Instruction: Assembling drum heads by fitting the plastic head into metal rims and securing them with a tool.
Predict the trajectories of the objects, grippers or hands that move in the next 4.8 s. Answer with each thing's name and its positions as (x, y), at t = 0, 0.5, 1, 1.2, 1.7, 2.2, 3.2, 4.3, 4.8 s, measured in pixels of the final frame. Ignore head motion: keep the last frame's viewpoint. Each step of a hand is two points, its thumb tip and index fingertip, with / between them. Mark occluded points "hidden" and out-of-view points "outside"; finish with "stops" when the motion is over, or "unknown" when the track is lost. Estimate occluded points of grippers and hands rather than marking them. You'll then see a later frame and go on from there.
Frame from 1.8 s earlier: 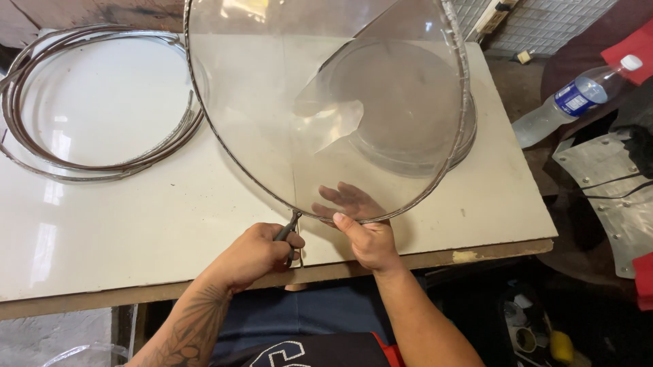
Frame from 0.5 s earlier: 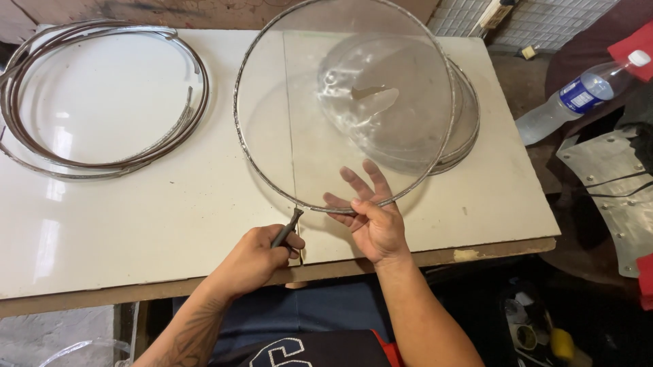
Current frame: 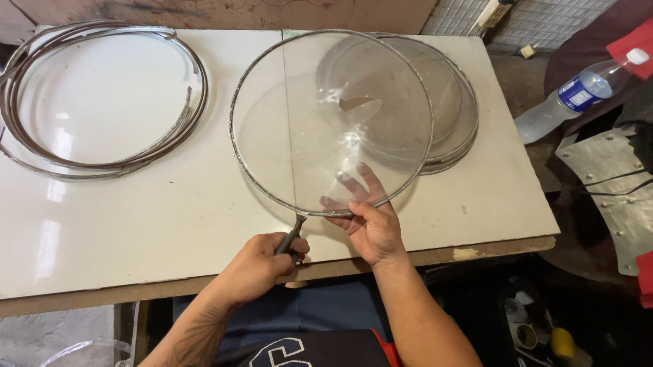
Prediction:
torn clear drum head with metal rim: (331, 122) (342, 121) (330, 132) (329, 131) (333, 129) (326, 149) (316, 159) stops
dark-handled metal pincers: (292, 236) (280, 216) (283, 218) (272, 212) (258, 199) (261, 203) (271, 224) stops
left hand: (287, 266)/(303, 256) (284, 223)/(278, 222) (289, 222)/(281, 223) (281, 219)/(277, 217) (269, 207)/(269, 208) (271, 209)/(272, 211) (272, 214)/(269, 217) (276, 231)/(276, 225) (277, 232)/(277, 228)
right hand: (350, 204)/(358, 167) (339, 213)/(353, 171) (331, 216)/(343, 175) (330, 214)/(342, 175) (333, 210)/(346, 170) (338, 209)/(346, 174) (341, 211)/(346, 180) (329, 217)/(341, 184) (328, 220)/(341, 186)

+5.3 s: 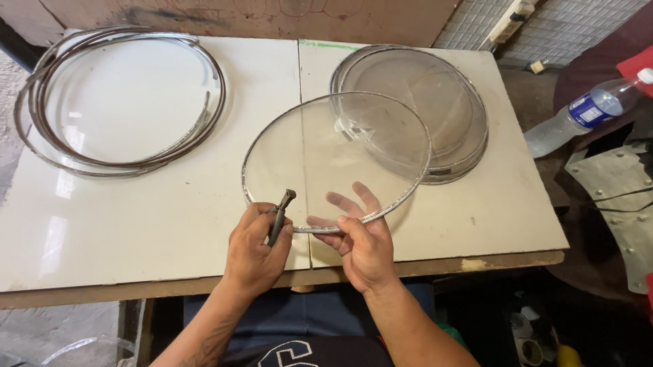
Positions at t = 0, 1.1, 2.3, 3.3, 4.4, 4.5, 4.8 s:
torn clear drum head with metal rim: (337, 160) (322, 159) (350, 119) (369, 116) (352, 103) (363, 96) (379, 99)
dark-handled metal pincers: (281, 214) (256, 226) (286, 236) (288, 217) (207, 191) (232, 196) (215, 212)
left hand: (287, 225)/(289, 223) (269, 231)/(272, 223) (302, 236)/(285, 240) (287, 209)/(285, 224) (224, 188)/(225, 200) (244, 201)/(242, 215) (221, 218)/(230, 223)
right hand: (341, 221)/(355, 187) (352, 218)/(352, 191) (434, 170)/(419, 175) (447, 176)/(427, 180) (439, 171)/(419, 176) (441, 168)/(422, 172) (457, 166)/(437, 169)

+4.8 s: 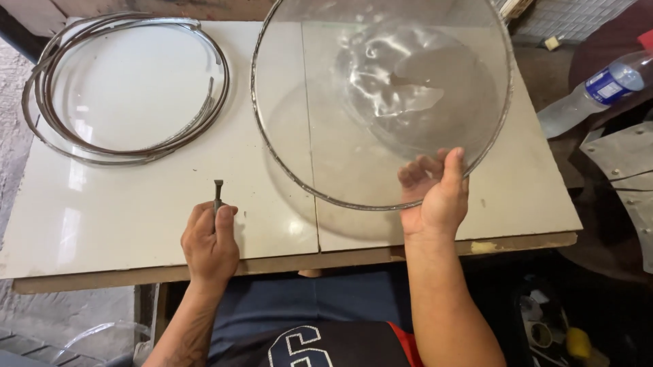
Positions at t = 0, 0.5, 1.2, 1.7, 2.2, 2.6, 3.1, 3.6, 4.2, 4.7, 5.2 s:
torn clear drum head with metal rim: (382, 82) (387, 73) (384, 72) (354, 79) (352, 81) (383, 80) (350, 133) (341, 155) (338, 157) (344, 104) (365, 87)
dark-handled metal pincers: (217, 202) (291, 224) (297, 222) (293, 219) (293, 220) (292, 228) (261, 222) (276, 219) (270, 219) (235, 206) (246, 195)
left hand: (223, 208)/(233, 213) (299, 239)/(305, 234) (298, 259)/(312, 240) (291, 246)/(303, 235) (292, 242)/(306, 241) (294, 253)/(311, 241) (276, 228)/(276, 224) (286, 226)/(282, 221) (288, 222)/(277, 224) (260, 211)/(252, 208) (267, 196)/(266, 200)
right hand: (463, 150)/(442, 154) (479, 153)/(451, 158) (467, 169)/(442, 170) (436, 187)/(420, 191) (430, 195)/(413, 199) (467, 171)/(440, 171) (443, 163)/(428, 166) (418, 169)/(410, 169) (416, 170)/(416, 158) (405, 192)/(418, 161) (419, 201)/(429, 180)

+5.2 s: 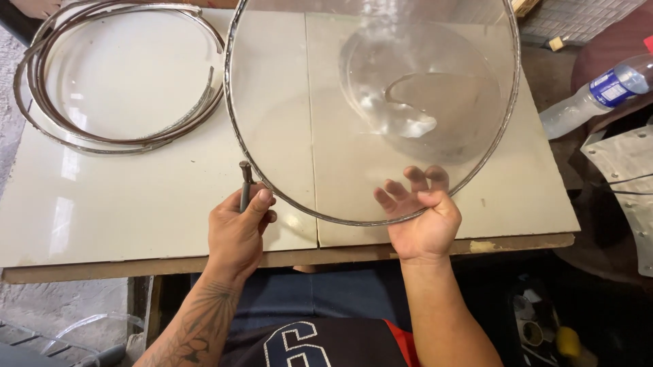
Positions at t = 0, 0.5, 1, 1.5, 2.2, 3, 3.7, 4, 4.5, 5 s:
torn clear drum head with metal rim: (371, 80) (395, 74) (455, 64) (452, 68) (430, 70) (446, 70) (457, 70) (446, 72) (446, 70) (442, 73)
dark-handled metal pincers: (246, 187) (251, 181) (276, 202) (298, 200) (297, 207) stops
left hand: (268, 188)/(267, 192) (269, 183)/(275, 186) (285, 219)/(293, 209) (291, 231)/(313, 209) (298, 235)/(315, 227) (286, 235)/(301, 229) (292, 237)/(307, 233) stops
right hand: (421, 197)/(433, 176) (436, 181)/(429, 177) (482, 180)/(460, 174) (488, 193)/(460, 192) (456, 204)/(439, 212) (486, 182)/(458, 179) (486, 188)/(457, 185) (472, 197)/(444, 202) (472, 197)/(445, 204) (467, 198)/(443, 206)

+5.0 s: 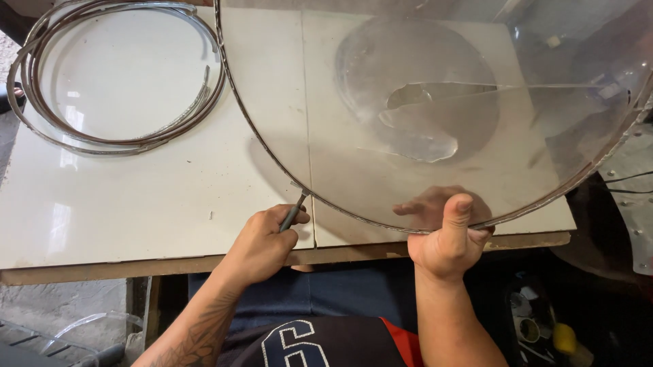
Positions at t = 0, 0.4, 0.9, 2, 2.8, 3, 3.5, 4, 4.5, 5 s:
torn clear drum head with metal rim: (437, 73) (432, 77) (431, 80) (429, 73) (442, 72) (439, 74) (424, 80) (418, 71) (446, 67) (443, 69)
right hand: (462, 197)/(438, 206) (460, 205)/(438, 213) (455, 219)/(442, 224) (483, 175)/(453, 174) (472, 189)/(448, 187) (465, 193)/(447, 195) (447, 204)/(426, 215) (468, 177)/(441, 176) (475, 185)/(451, 182) (472, 187)/(447, 191)

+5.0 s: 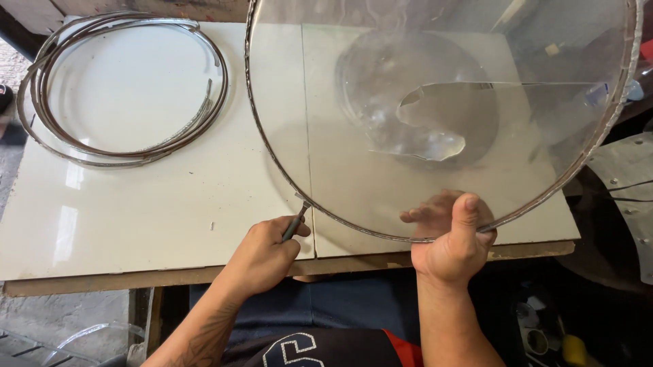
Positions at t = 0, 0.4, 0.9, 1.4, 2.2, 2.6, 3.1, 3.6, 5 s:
torn clear drum head with metal rim: (441, 82) (438, 83) (440, 83) (441, 83) (438, 85) (436, 85) (439, 85) (436, 88) (395, 97)
dark-handled metal pincers: (295, 223) hidden hidden hidden (291, 224) (294, 227) (305, 231) (305, 231) (279, 227)
right hand: (472, 198)/(447, 203) (471, 203)/(444, 210) (472, 202)/(448, 205) (476, 202)/(448, 205) (475, 205)/(450, 208) (478, 199)/(450, 197) (473, 199)/(446, 201) (467, 206)/(441, 214) (487, 169)/(464, 169)

